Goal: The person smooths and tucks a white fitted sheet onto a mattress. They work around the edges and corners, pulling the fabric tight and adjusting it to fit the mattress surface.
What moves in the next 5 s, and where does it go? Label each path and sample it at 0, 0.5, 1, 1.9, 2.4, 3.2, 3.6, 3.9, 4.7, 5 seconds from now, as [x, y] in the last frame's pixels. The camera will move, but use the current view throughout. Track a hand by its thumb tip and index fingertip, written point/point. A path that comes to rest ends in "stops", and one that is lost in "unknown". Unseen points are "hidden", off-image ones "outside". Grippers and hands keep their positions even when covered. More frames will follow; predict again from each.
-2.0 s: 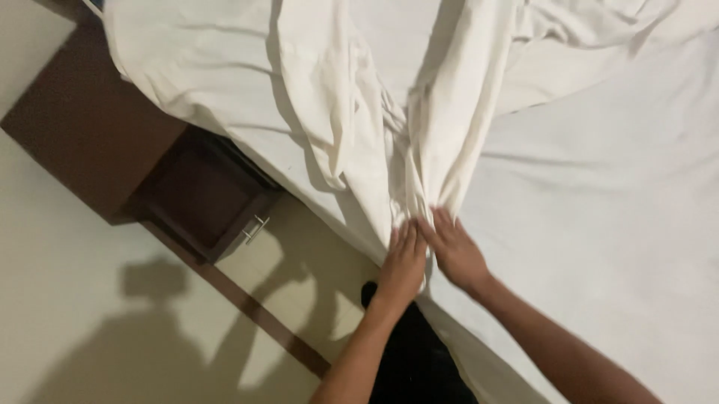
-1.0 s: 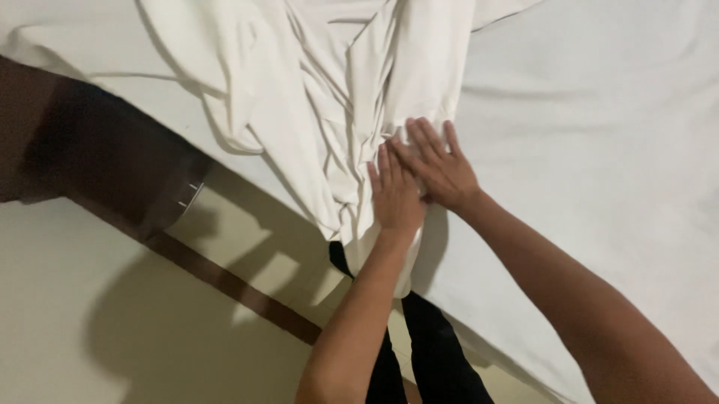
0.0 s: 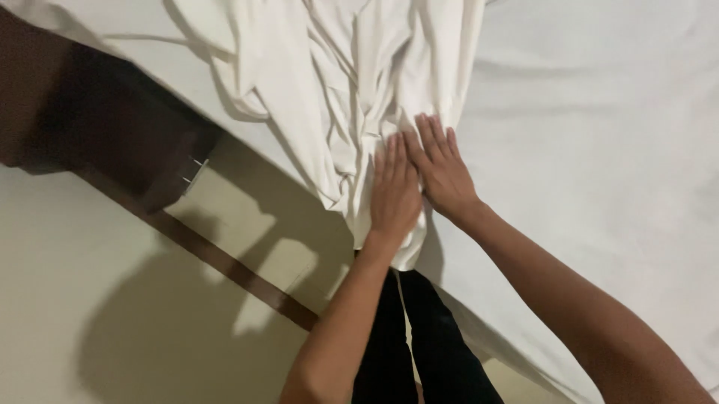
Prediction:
crumpled white sheet: [343, 79] [394, 61] [414, 60] [424, 80] [420, 64] [379, 83] [361, 61] [349, 41] [339, 53] [340, 61]
left hand: [416, 179]/[409, 145] [446, 256]/[441, 223] [465, 253]/[444, 208] [485, 221]/[470, 194] [456, 231]/[461, 216] [334, 176]/[349, 150] [308, 194]/[321, 169] [262, 201]/[277, 175] [298, 178]/[313, 161] [290, 200]/[308, 183]
right hand: [418, 167]/[410, 132] [451, 252]/[444, 213] [467, 256]/[438, 195] [476, 224]/[458, 196] [502, 249]/[475, 198] [338, 203]/[352, 156] [330, 230]/[328, 181] [314, 251]/[305, 210] [298, 197]/[330, 157] [318, 212]/[323, 184]

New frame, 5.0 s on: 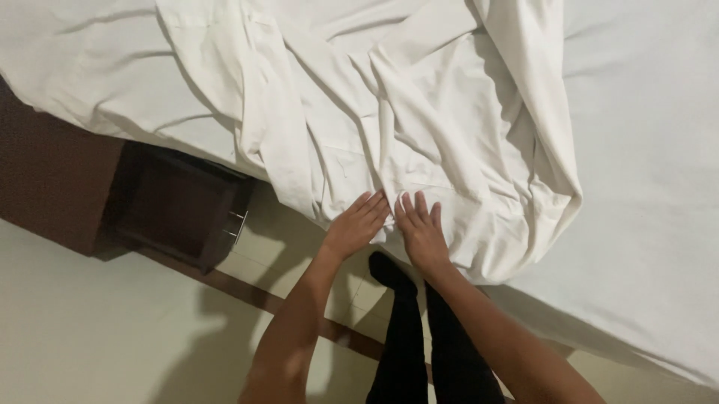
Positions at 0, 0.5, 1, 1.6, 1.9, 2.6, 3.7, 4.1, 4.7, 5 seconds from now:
crumpled white sheet: [388, 95] [371, 68] [363, 59] [347, 69] [336, 66] [329, 51] [334, 55] [339, 66] [337, 56] [345, 56]
left hand: [376, 223]/[387, 205] [362, 251]/[368, 225] [323, 182]/[340, 157] [310, 193]/[328, 175] [255, 218]/[276, 201] [334, 203]/[349, 148] [349, 225]/[357, 188] [376, 214]/[380, 169] [388, 234]/[396, 218] [387, 235]/[398, 217]
right hand: [401, 227]/[399, 201] [388, 252]/[386, 224] [327, 220]/[340, 170] [329, 216]/[328, 177] [295, 240]/[275, 201] [335, 204]/[356, 152] [366, 227]/[368, 195] [377, 216]/[388, 176] [406, 242]/[400, 219] [404, 241]/[404, 216]

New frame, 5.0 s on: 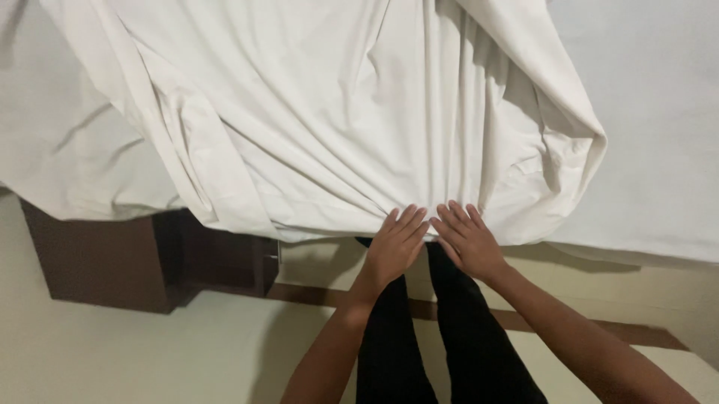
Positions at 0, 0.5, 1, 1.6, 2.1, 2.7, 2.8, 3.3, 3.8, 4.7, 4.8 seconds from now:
crumpled white sheet: [326, 84] [304, 85] [308, 104] [303, 114] [300, 114] [308, 104] [310, 98] [309, 72] [311, 53] [342, 73] [348, 82]
left hand: [422, 241]/[427, 222] [247, 224]/[259, 200] [174, 198]/[178, 166] [192, 189]/[212, 167] [145, 228]/[159, 213] [312, 227]/[311, 185] [316, 224]/[326, 191] [317, 231]/[320, 215] [447, 230]/[437, 188] [449, 217]/[446, 197] [466, 217]/[460, 195]
right hand: [440, 240]/[432, 217] [284, 243]/[288, 197] [199, 241]/[194, 191] [233, 206]/[217, 172] [185, 248]/[174, 219] [313, 225]/[317, 182] [339, 228]/[334, 189] [358, 234]/[342, 214] [441, 226]/[442, 178] [477, 228]/[462, 211] [497, 229]/[480, 208]

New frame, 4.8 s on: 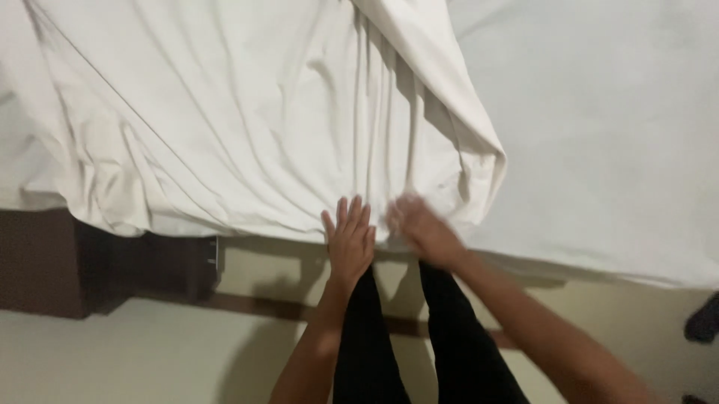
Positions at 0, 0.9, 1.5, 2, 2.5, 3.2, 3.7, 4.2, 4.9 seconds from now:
crumpled white sheet: [253, 95] [274, 102] [266, 92] [259, 89] [262, 66] outside stops
left hand: [375, 228]/[371, 207] [434, 205]/[439, 179] [440, 229]/[441, 201] [419, 212]/[424, 181] [418, 224]/[426, 191] [445, 237]/[441, 202] [488, 255]/[468, 227] [558, 325]/[531, 294] [648, 394]/[622, 378]
right hand: [400, 240]/[385, 220] [454, 200]/[449, 188] [456, 231]/[452, 222] [440, 216]/[431, 183] [445, 224]/[428, 198] [455, 237]/[449, 201] [519, 269]/[496, 234] [586, 343]/[555, 309] outside/[641, 380]

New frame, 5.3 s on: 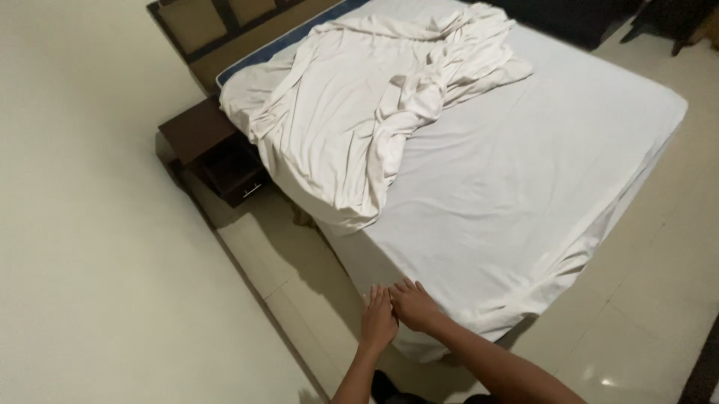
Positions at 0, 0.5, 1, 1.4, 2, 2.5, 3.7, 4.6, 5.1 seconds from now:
crumpled white sheet: [359, 90] [359, 90] [359, 90] [359, 90] [359, 90] [359, 90] [337, 219] [344, 203] [350, 211]
left hand: [393, 310]/[385, 287] [450, 342]/[443, 316] [447, 325]/[442, 301] [453, 292]/[443, 273] [467, 276]/[451, 259] [452, 272]/[434, 259] [356, 221]/[354, 214] [382, 232]/[370, 213] [378, 227]/[372, 215]
right hand: [392, 303]/[391, 287] [457, 343]/[450, 318] [453, 323]/[447, 302] [458, 289]/[449, 271] [471, 270]/[456, 255] [453, 268]/[437, 250] [366, 210]/[355, 200] [383, 215]/[368, 200] [379, 221]/[373, 206]

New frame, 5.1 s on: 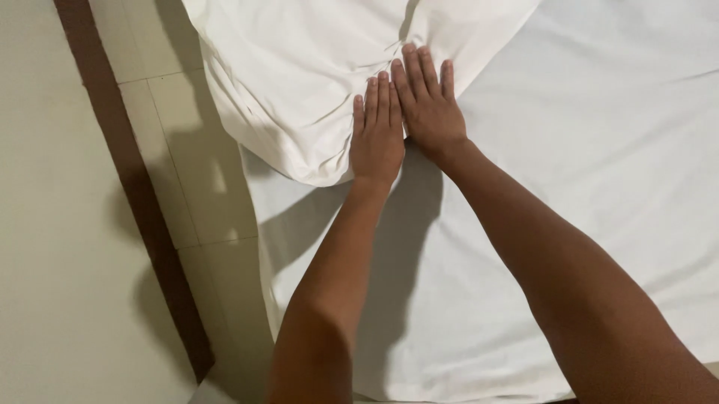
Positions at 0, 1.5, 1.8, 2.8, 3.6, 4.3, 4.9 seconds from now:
crumpled white sheet: [343, 50] [387, 101] [423, 100] [431, 233] hidden hidden hidden
left hand: [394, 120]/[390, 83] [407, 197]/[408, 161] [408, 226]/[414, 193] [378, 265]/[399, 231] [419, 286]/[438, 218] [420, 287]/[431, 229] [402, 205]/[406, 142]
right hand: [401, 104]/[399, 59] [417, 190]/[421, 148] [422, 224]/[426, 185] [392, 290]/[409, 228] [435, 293]/[467, 205] [433, 334]/[459, 249] [417, 219]/[432, 152]

